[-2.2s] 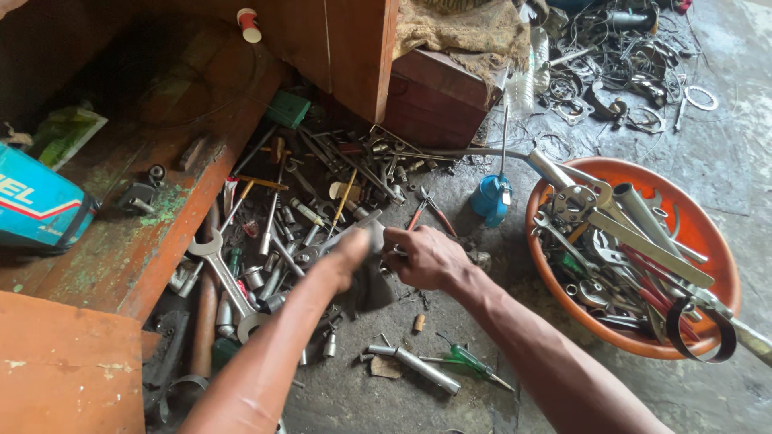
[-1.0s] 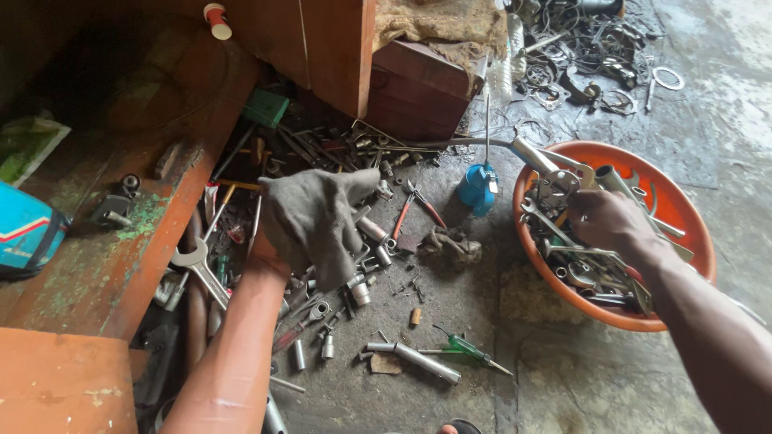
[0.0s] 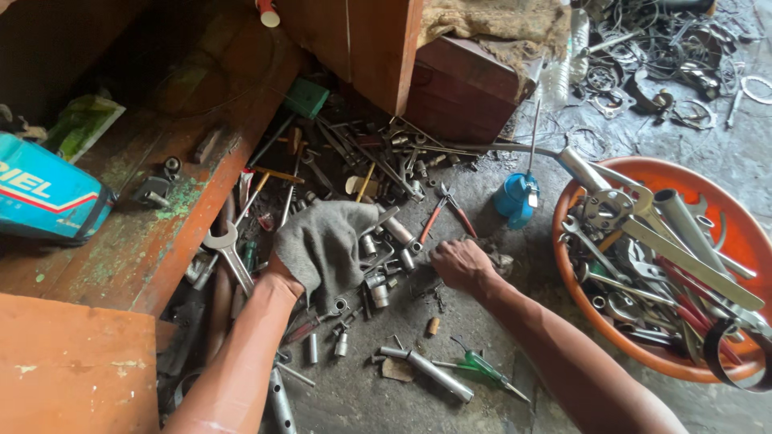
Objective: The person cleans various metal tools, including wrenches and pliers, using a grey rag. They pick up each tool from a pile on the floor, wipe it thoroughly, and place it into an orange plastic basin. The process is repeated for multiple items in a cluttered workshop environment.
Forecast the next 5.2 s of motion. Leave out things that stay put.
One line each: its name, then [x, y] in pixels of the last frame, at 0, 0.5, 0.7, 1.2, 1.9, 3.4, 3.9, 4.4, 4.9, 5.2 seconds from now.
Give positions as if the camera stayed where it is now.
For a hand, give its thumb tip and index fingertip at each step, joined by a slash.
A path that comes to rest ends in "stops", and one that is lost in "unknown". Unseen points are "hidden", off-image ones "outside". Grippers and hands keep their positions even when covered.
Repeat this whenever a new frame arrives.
grey wiping rag: [326, 244] [339, 241] [351, 241] [409, 263] [392, 231] [396, 247] [348, 213] [348, 217] [318, 244] [329, 247]
small flat metal piece: [426, 260] [443, 250] [451, 211] [420, 219] [422, 199] hidden hidden hidden hidden hidden
left hand: [329, 215]/[356, 213] [343, 210]/[371, 213] [369, 210]/[390, 216] [406, 220]/[416, 241] [397, 200]/[410, 216] [396, 237]/[406, 245] [328, 192]/[347, 196] [383, 214]/[375, 204] [322, 209]/[342, 213] [325, 218]/[354, 221]
right hand: [441, 260]/[443, 261] [457, 233]/[459, 231] [465, 224]/[451, 210] [431, 227]/[426, 206] [439, 200]/[428, 197] [450, 195]/[440, 195] [614, 206]/[613, 212] [504, 217]/[492, 215] [424, 259]/[411, 242] [418, 264]/[412, 247]

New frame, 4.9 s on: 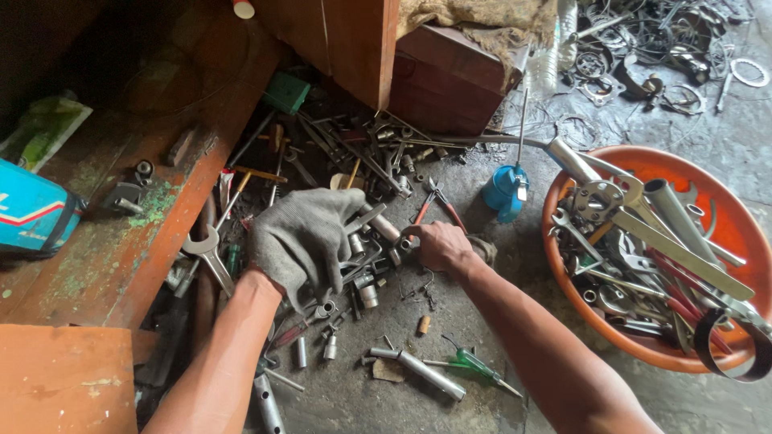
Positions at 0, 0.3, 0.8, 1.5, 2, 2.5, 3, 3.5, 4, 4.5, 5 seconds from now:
grey wiping rag: [305, 239] [316, 241] [326, 241] [329, 240] [376, 243] [375, 233] [362, 238] [364, 229] [357, 222] [364, 217] [373, 210]
short steel socket: [407, 245] [408, 244] [414, 245] hidden hidden hidden hidden [390, 221] [387, 222] [384, 239] [387, 240]
left hand: [308, 204]/[330, 207] [312, 213]/[341, 215] [337, 211]/[350, 210] [336, 212]/[353, 213] [375, 216]/[384, 215] [361, 198]/[389, 205] [368, 202]/[385, 216] [365, 189]/[382, 209] [342, 184]/[370, 193] [356, 197]/[381, 206] [367, 187]/[384, 200]
right hand: [417, 251]/[403, 234] [410, 256]/[405, 239] [420, 248]/[418, 240] [439, 253]/[449, 255] [401, 214]/[402, 175] [432, 203]/[433, 200] [406, 218]/[400, 196] [384, 225]/[378, 203] [401, 225]/[391, 203] [393, 238]/[404, 237] [401, 220]/[414, 235]

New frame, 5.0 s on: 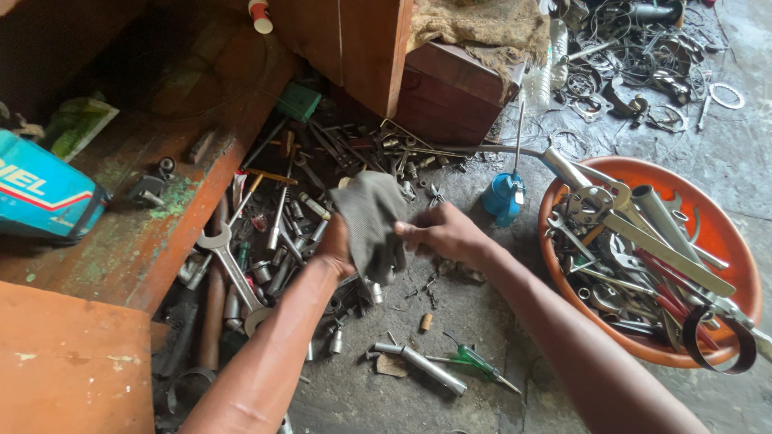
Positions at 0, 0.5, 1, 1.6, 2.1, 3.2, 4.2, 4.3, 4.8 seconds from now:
grey wiping rag: [372, 219] [360, 227] [376, 224] [373, 219] [380, 206] [375, 220] [380, 221] [376, 223] [372, 219]
left hand: [367, 197]/[383, 210] [315, 190]/[366, 198] [355, 198]/[385, 219] [359, 192]/[377, 203] [363, 207]/[372, 196] [369, 212]/[372, 200] [377, 221]/[374, 205] [371, 223]/[373, 197] [368, 216]/[378, 206]
right hand: [399, 230]/[411, 245] [395, 244]/[384, 222] [402, 252]/[402, 243] [395, 248]/[383, 238] [403, 229]/[388, 203] [386, 249]/[375, 226] [419, 269]/[409, 229] [422, 265]/[411, 217] [397, 236]/[389, 218]

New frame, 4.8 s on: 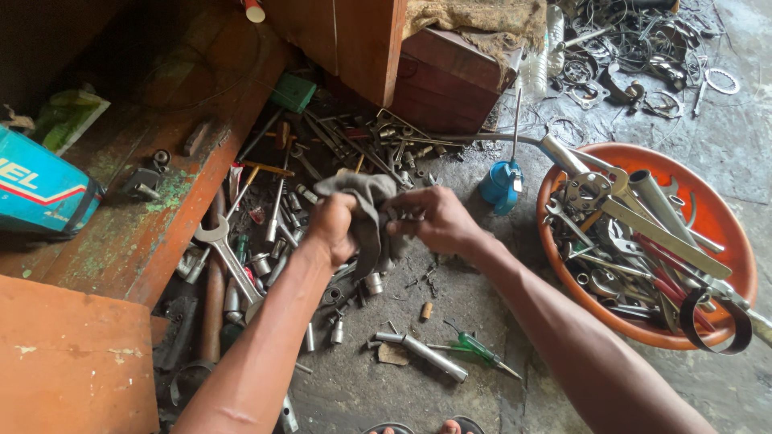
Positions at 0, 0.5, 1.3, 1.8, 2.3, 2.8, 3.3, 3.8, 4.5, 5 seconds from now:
grey wiping rag: [365, 211] [336, 203] [324, 219] [314, 229] [346, 206] [390, 209] [400, 207] [397, 230] [386, 214] [394, 206]
red-handled cutting pliers: [431, 182] [431, 182] [429, 202] [433, 192] [431, 124] [405, 142] [413, 140] [472, 121] [433, 161] [423, 157]
short steel socket: [396, 217] [434, 246] [501, 296] stops
crumpled oily brown rag: [467, 242] [467, 242] [467, 242] [465, 253] [464, 240] [442, 262] stops
left hand: [361, 208]/[371, 198] [306, 188]/[330, 177] [294, 187]/[323, 184] [283, 196]/[320, 199] [337, 183]/[368, 200] [389, 194]/[400, 192] [394, 193]/[405, 200] [387, 215]/[398, 209] [380, 195]/[388, 180] [393, 166]/[412, 185]
right hand: [390, 227]/[382, 209] [501, 281]/[498, 272] [456, 223]/[456, 226] [450, 204]/[451, 201] [451, 153]/[462, 174] [423, 167]/[425, 195] [430, 155]/[423, 173] [470, 141]/[456, 159] [449, 171]/[436, 194] [412, 176]/[410, 187]

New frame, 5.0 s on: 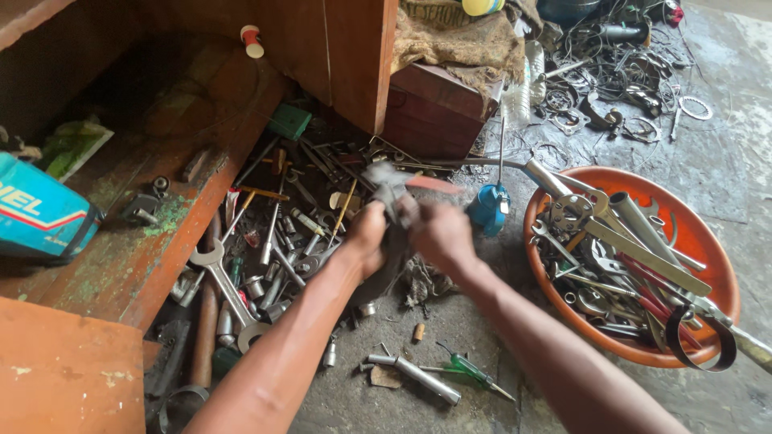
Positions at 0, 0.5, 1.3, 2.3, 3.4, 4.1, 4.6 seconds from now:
grey wiping rag: [388, 229] [380, 246] [380, 247] [378, 248] [374, 216] [325, 253] [376, 244]
red-handled cutting pliers: [404, 184] [372, 197] [382, 210] [433, 179] [377, 238] [410, 232] [387, 254]
left hand: [386, 191]/[404, 209] [363, 204]/[391, 222] [375, 220]/[368, 234] [377, 230]/[394, 230] [373, 212]/[378, 205] [289, 198]/[308, 210] [385, 221]/[388, 217]
right hand: [404, 200]/[403, 211] [402, 219]/[394, 216] [406, 217]/[397, 236] [448, 189]/[437, 210] [403, 210]/[409, 237] [432, 228]/[443, 257] [397, 239]/[404, 260]

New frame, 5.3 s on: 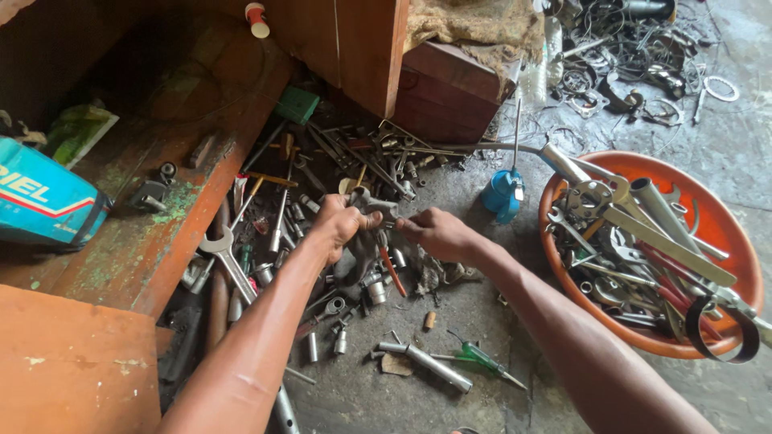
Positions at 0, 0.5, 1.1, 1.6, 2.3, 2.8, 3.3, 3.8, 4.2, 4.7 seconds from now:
grey wiping rag: [362, 229] [334, 197] [324, 214] [302, 246] [297, 231] [386, 222] [344, 221] [346, 229] [342, 224] [309, 212]
red-handled cutting pliers: [386, 229] [535, 180] [549, 206] [560, 229] [560, 229] [560, 229] [560, 229] [560, 229] [560, 229] hidden
long steel extension bar: hidden hidden hidden [402, 186] [386, 188] [390, 171] [354, 239] [365, 239] [362, 235] [402, 220]
left hand: [380, 214]/[381, 210] [273, 160]/[310, 157] [299, 162]/[315, 167] [267, 210]/[304, 217] [254, 195]/[293, 197] [366, 181]/[393, 196] [300, 187]/[320, 195] [297, 193]/[311, 200] [291, 186]/[299, 192] [290, 197]/[308, 199]
right hand: [398, 219]/[417, 244] [529, 174]/[534, 180] [547, 225]/[555, 230] [408, 223]/[419, 206] [410, 196]/[412, 213] [437, 194]/[429, 201] [370, 249]/[388, 264] [399, 249]/[414, 266] [400, 253]/[421, 263] [460, 203]/[453, 215]

